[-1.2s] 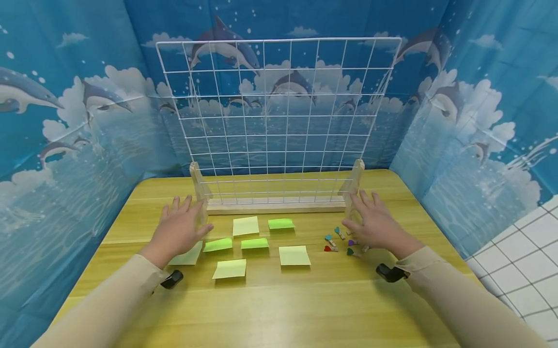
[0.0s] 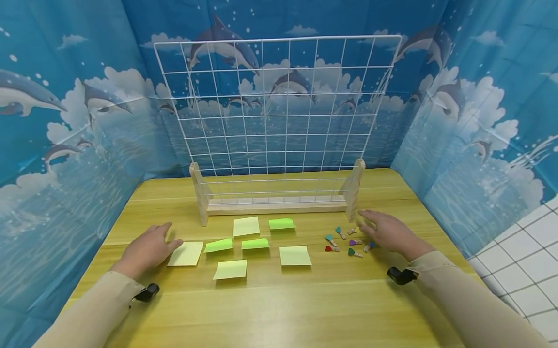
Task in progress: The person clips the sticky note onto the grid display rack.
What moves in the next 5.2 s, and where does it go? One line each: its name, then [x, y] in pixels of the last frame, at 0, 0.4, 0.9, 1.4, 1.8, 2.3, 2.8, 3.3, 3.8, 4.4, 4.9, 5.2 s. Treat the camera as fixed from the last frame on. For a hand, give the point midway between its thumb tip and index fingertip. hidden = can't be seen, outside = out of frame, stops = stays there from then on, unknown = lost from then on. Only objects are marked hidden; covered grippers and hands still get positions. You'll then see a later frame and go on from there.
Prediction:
pale yellow sticky note: [186, 253] [186, 253] [187, 253] [186, 254] [187, 255] [187, 255] [186, 254] [186, 249] [188, 233] [197, 216] [208, 199] [212, 187]
yellow heart clothespin: [353, 230] [353, 230] [353, 230] [353, 230] [354, 231] [353, 231] [353, 231] [355, 228] [354, 224] [351, 220] [347, 215] [341, 210]
left hand: [186, 233] [186, 238] [187, 242] [187, 244] [189, 245] [190, 243] [189, 240] [188, 236] [188, 222] [195, 204] [204, 186] [209, 176]
right hand: [367, 220] [369, 225] [367, 227] [366, 229] [365, 230] [364, 231] [364, 232] [366, 230] [366, 226] [361, 221] [358, 217] [354, 212]

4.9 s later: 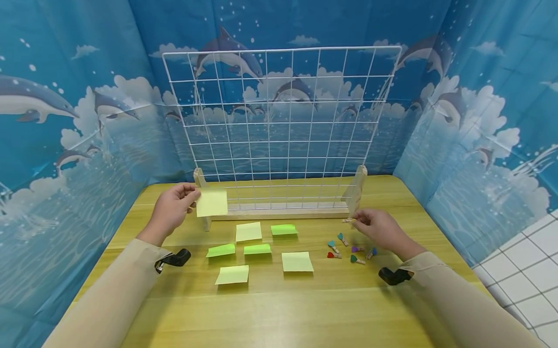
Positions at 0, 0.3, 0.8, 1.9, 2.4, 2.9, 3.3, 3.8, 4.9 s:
pale yellow sticky note: [212, 203] [216, 191] [220, 176] [224, 159] stops
yellow heart clothespin: [349, 220] [343, 216] [336, 211] [316, 199] [292, 184] [268, 166] [265, 166] [262, 164] [237, 144]
left hand: [208, 191] [213, 180] [214, 159] [220, 142] stops
right hand: [360, 222] [356, 218] [348, 211] [328, 200] [304, 184] [279, 167] [276, 166] [274, 165] [250, 145]

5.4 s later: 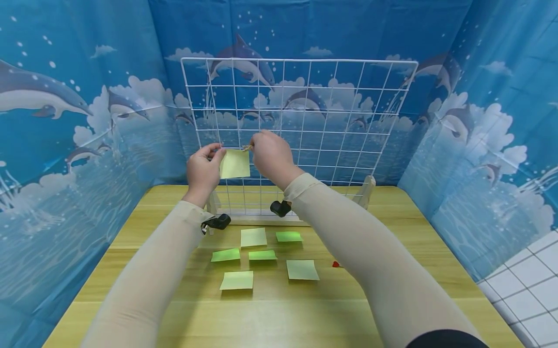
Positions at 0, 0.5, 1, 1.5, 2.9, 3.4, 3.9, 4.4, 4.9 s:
right hand: [261, 149] [261, 149] [258, 150] [253, 142] [255, 145] [263, 152] [276, 163] [296, 174] [319, 187]

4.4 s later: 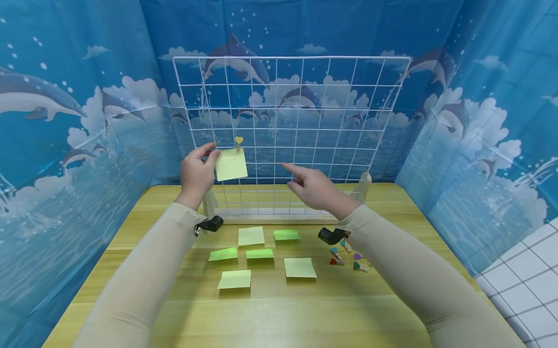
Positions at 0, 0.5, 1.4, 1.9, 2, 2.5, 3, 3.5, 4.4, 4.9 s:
left hand: [227, 146] [225, 148] [226, 183] [231, 199] [231, 201] [234, 212] [235, 221] [236, 227] [236, 233] [235, 236]
right hand: [291, 172] [314, 185] [340, 208] [347, 214] [348, 215] [352, 220] [355, 225] [358, 229] [362, 233] [363, 236]

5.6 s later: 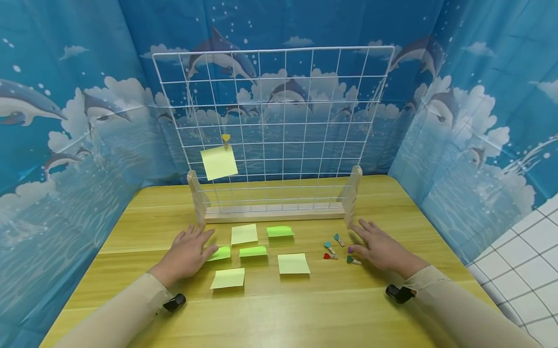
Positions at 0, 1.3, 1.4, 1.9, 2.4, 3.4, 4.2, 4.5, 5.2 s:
bright green sticky note: [220, 253] [218, 255] [218, 255] [218, 258] [218, 259] [218, 256] [222, 241] [228, 232] [242, 205]
left hand: [224, 238] [218, 250] [218, 250] [218, 251] [218, 253] [217, 247] [223, 233] [227, 222] [240, 198]
right hand: [358, 236] [376, 244] [377, 244] [378, 247] [379, 249] [378, 251] [374, 254] stops

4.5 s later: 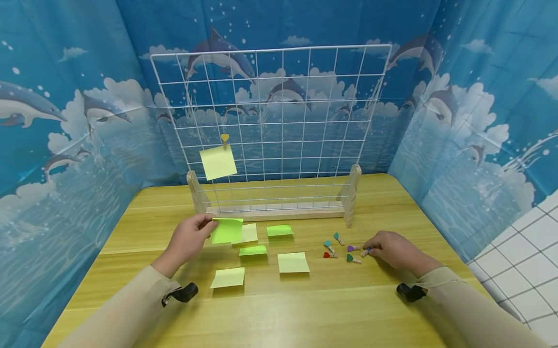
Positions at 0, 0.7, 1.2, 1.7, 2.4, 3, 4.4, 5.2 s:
bright green sticky note: [227, 231] [241, 204] [249, 185] [252, 172] [254, 161] stops
left hand: [227, 222] [239, 197] [247, 177] [250, 161] [250, 147] [250, 145] stops

